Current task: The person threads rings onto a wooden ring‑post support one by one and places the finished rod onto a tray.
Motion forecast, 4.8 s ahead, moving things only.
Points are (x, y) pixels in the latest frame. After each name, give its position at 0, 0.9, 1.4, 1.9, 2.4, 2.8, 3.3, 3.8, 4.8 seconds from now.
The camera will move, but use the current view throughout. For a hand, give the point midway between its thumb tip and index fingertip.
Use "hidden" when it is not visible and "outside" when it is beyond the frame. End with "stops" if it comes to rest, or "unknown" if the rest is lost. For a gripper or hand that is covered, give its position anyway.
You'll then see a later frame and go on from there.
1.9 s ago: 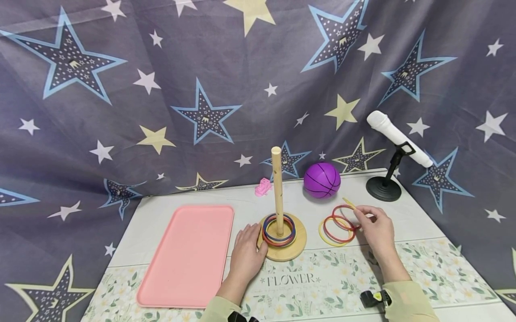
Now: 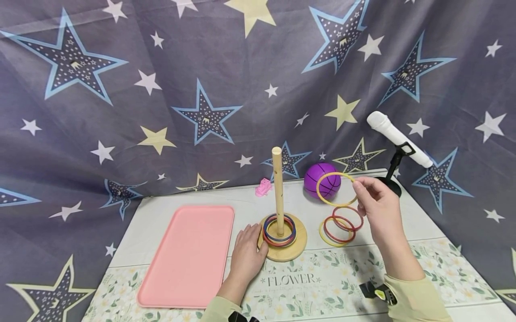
yellow plastic ring: (337, 190) (317, 180) (295, 176) (277, 170) (274, 163) (272, 161) (275, 166) (278, 178) (280, 204)
right hand: (347, 182) (329, 168) (308, 162) (289, 157) (285, 151) (285, 151) (287, 158) (288, 169) (288, 196)

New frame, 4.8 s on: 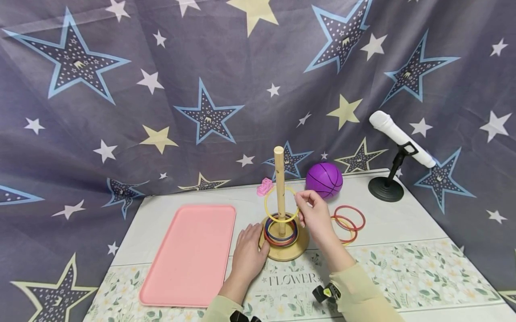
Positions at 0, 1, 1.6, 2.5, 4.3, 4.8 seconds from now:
yellow plastic ring: (282, 204) (282, 223) stops
right hand: (290, 196) (288, 213) (288, 216) (292, 215) (345, 209) (345, 216)

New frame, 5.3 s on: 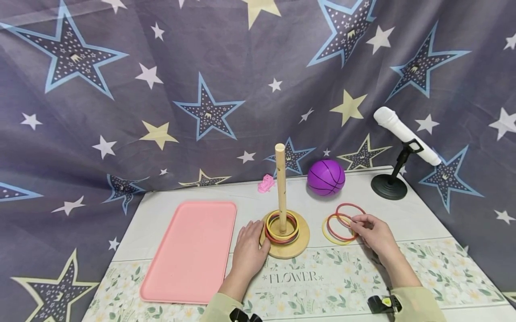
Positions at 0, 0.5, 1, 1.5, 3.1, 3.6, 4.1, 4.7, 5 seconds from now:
red plastic ring: (352, 216) (352, 216) (352, 217) (352, 218) (352, 208) (343, 199) (334, 189) (316, 182) (311, 179)
right hand: (344, 220) (342, 223) (341, 226) (341, 228) (350, 206) (348, 195) (343, 184) (332, 176) (326, 174)

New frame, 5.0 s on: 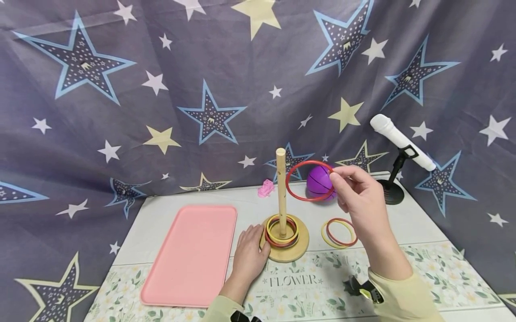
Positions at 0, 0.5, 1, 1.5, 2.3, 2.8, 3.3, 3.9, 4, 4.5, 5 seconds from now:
red plastic ring: (310, 181) (295, 171) (284, 164) (281, 161) (281, 169) (281, 176) (283, 186) (282, 200) (283, 203) (285, 215) (285, 221)
right hand: (324, 176) (311, 167) (298, 162) (294, 162) (293, 168) (293, 177) (294, 188) (293, 199) (293, 202) (294, 212) (294, 217)

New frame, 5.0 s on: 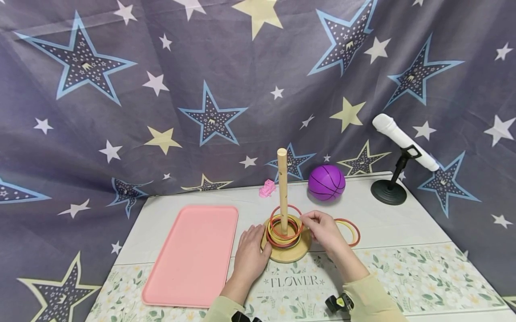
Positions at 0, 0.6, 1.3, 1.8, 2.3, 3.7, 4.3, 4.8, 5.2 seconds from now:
right hand: (296, 217) (297, 223) (298, 226) (300, 223) (314, 216) (347, 219) (348, 221) (347, 224) (347, 226)

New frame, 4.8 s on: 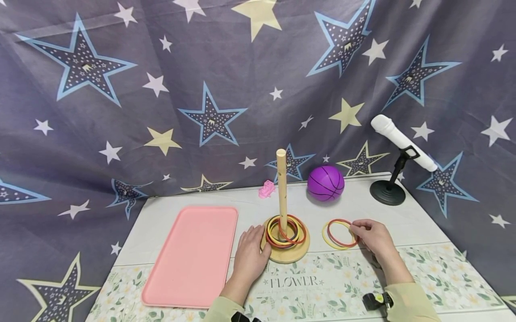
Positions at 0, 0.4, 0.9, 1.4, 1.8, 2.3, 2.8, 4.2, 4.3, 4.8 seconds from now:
red plastic ring: (343, 233) (343, 234) (342, 234) (343, 238) (344, 237) (344, 236) (342, 233) (324, 201) (322, 198) (315, 188)
right hand: (346, 225) (347, 227) (346, 229) (346, 229) (346, 228) (345, 228) (343, 223) (328, 186) (326, 184) (320, 173)

